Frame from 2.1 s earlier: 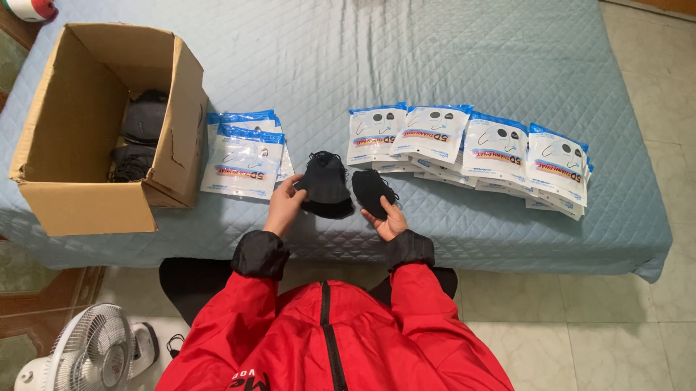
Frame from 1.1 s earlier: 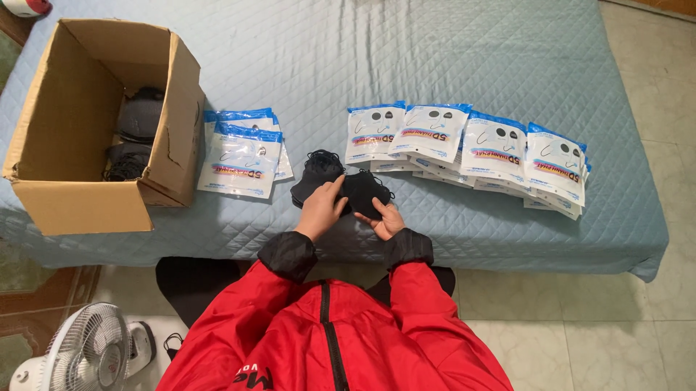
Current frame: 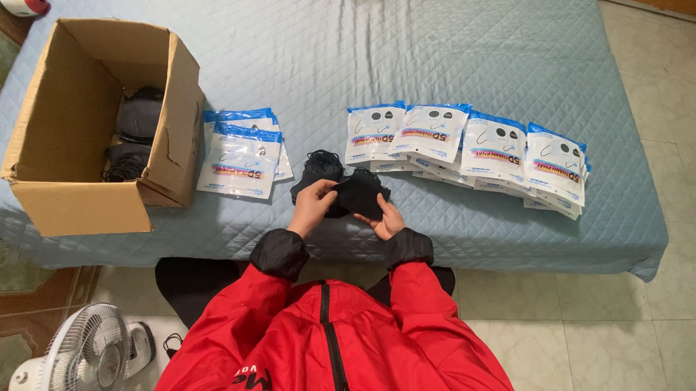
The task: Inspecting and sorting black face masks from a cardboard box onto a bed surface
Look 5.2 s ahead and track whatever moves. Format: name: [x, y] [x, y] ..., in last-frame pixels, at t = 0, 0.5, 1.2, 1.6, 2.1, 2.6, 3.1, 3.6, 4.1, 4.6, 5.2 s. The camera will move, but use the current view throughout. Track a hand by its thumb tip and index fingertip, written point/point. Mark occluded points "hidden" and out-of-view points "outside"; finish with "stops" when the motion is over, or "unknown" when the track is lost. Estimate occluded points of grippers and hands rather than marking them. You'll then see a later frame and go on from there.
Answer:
black face mask: [357, 192] [321, 177] hidden hidden hidden hidden hidden hidden hidden hidden hidden
black face mask: hidden hidden hidden hidden hidden hidden hidden hidden [359, 195] [355, 194] [320, 183]
left hand: [334, 193]/[338, 186] [299, 186]/[299, 175] [311, 189]/[312, 176] [344, 197]/[343, 174] [345, 194]/[343, 181] [347, 198]/[344, 182] [347, 201]/[345, 185] [348, 205]/[346, 190] [347, 204]/[344, 196] [335, 195]/[336, 185] [300, 192]/[300, 179]

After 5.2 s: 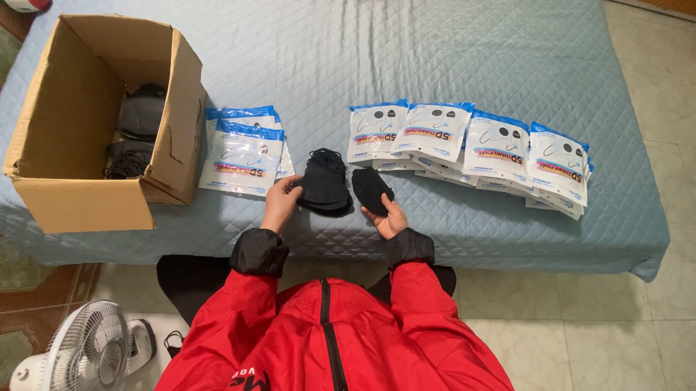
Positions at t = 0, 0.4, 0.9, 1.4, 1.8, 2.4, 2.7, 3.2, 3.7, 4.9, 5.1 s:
black face mask: hidden hidden hidden [361, 191] [359, 194] [327, 176] [323, 184] hidden hidden hidden hidden
black face mask: hidden hidden hidden hidden hidden hidden hidden hidden hidden [357, 191] [343, 179]
left hand: [301, 189]/[301, 177] [299, 189]/[294, 177] [341, 195]/[344, 179] [349, 199]/[345, 188] [338, 197]/[342, 185] [304, 181]/[305, 172] [299, 190]/[297, 181] [332, 190]/[332, 174] [346, 196]/[344, 172] [336, 190]/[336, 184] [319, 181]/[319, 173]

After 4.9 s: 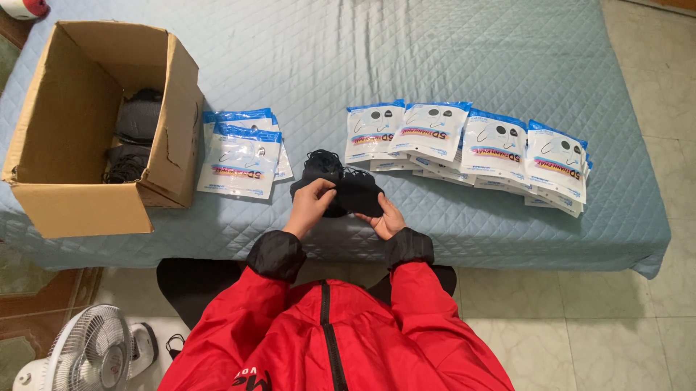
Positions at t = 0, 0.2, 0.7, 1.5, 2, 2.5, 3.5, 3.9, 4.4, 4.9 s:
stack of black face masks: [321, 176] [321, 176] [321, 176] [321, 176] [321, 176] [321, 176] [321, 176] [321, 176] [321, 176] [270, 219]
small bunch of black face masks: [367, 198] [368, 200] [365, 194] [363, 195] [363, 195] [363, 196] [359, 200] [363, 184] [324, 182] hidden
black face mask: [355, 192] [341, 180] [320, 185] hidden hidden hidden hidden hidden hidden hidden
black face mask: hidden hidden hidden hidden hidden [357, 193] [347, 183] [316, 180] hidden hidden
left hand: [333, 191]/[334, 186] [316, 183]/[317, 175] [297, 193]/[297, 181] [342, 196]/[341, 176] [346, 199]/[344, 178] [342, 195]/[343, 190] [320, 180]/[321, 175] [292, 189]/[291, 178] [282, 184]/[286, 178] [310, 189]/[302, 180]
right hand: [379, 192]/[369, 188] [378, 191]/[369, 187] [378, 193]/[372, 188] [373, 195]/[368, 190] [373, 195]/[368, 189] [372, 195]/[367, 191] [368, 201]/[364, 188] [376, 197]/[375, 184] [339, 188]/[342, 176] [331, 200]/[351, 183]

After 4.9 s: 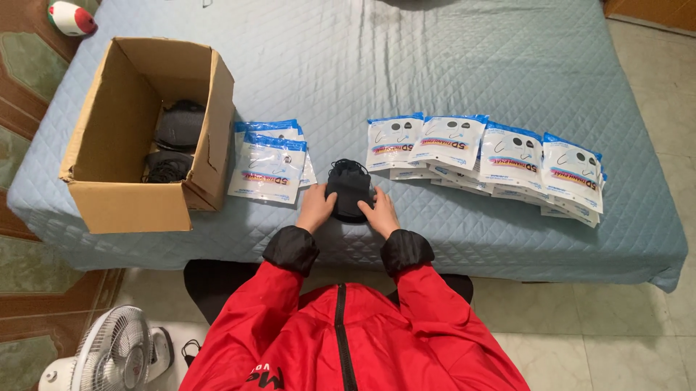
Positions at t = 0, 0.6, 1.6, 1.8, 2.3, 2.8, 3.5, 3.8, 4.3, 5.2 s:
stack of black face masks: [348, 193] [352, 205] [281, 221] [241, 227] [209, 230] [196, 222] [294, 223] [310, 228] [327, 233] [345, 241]
white and blue mask pouch: [268, 169] [268, 169] [268, 169] [268, 169] [268, 167] [275, 167] [343, 200] [349, 201] [348, 205] [364, 209]
left hand: [337, 194]/[328, 185] [349, 208]/[337, 198] [351, 230]/[346, 199] [332, 242]/[325, 198] [289, 246]/[287, 227] [280, 244]/[275, 226] [314, 232]/[307, 208] [319, 234]/[311, 207] [328, 228]/[318, 213] [336, 217]/[335, 215]
right hand: [357, 204]/[375, 189] [351, 217]/[360, 200] [342, 221]/[352, 187] [327, 231]/[327, 189] [280, 200]/[275, 181] [288, 188]/[290, 188] [329, 216]/[331, 219] [335, 220]/[334, 226] [327, 231]/[330, 233] [337, 216]/[340, 223]

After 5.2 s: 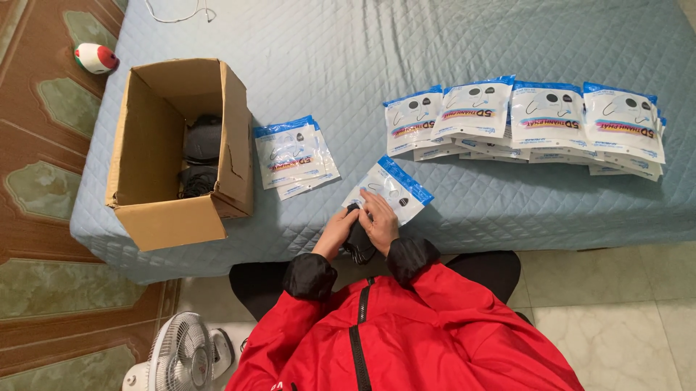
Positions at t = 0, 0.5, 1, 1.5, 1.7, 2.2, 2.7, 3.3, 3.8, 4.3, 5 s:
stack of black face masks: [358, 234] [364, 233] [362, 233] [362, 234] [363, 228] [351, 220] hidden hidden hidden hidden hidden
white and blue mask pouch: [387, 195] [378, 191] [371, 187] [376, 191] [377, 190] [370, 190] [364, 196] [367, 192] [456, 128] [589, 110] [593, 111]
left hand: [360, 207]/[359, 205] [373, 218]/[367, 211] [364, 218]/[360, 213] [361, 219]/[359, 220] [374, 219]/[370, 211] [369, 219]/[365, 212] [360, 211]/[360, 204] [356, 223]/[353, 210] [321, 232]/[320, 217] [318, 234]/[318, 220] [257, 224]/[259, 208]
right hand: [360, 206]/[364, 213] [370, 208]/[368, 203] [359, 216]/[364, 219] [358, 220]/[363, 223] [369, 209]/[373, 214] [354, 219]/[359, 222] [390, 208]/[404, 203] [378, 213]/[379, 209] [476, 156]/[482, 149] [599, 129]/[602, 132] [361, 180]/[358, 178]

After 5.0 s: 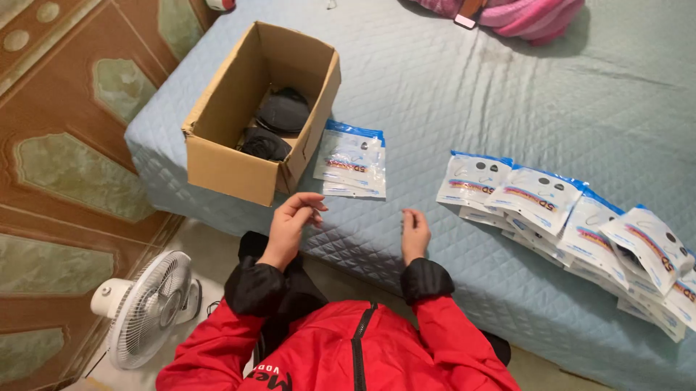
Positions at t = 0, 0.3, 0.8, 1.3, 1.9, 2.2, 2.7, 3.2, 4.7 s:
thick bundle of black face masks: [264, 147] [264, 147] [264, 147] [284, 156] [279, 166] [275, 151] [291, 121] [365, 233] [447, 261]
left hand: [312, 210]/[321, 197] [246, 151]/[260, 141] [259, 122]/[272, 119] [279, 148]/[293, 144] [276, 158]/[282, 155] [262, 149]/[270, 144] [282, 133]/[273, 106] [373, 227]/[362, 210] [429, 279]/[450, 277]
right hand: [409, 212]/[406, 210] [364, 201]/[369, 209] [364, 203]/[371, 213] [365, 201]/[370, 210] [366, 201]/[371, 211] [365, 201]/[371, 211] [365, 202]/[371, 211] [406, 224]/[384, 208] [462, 258]/[440, 247]

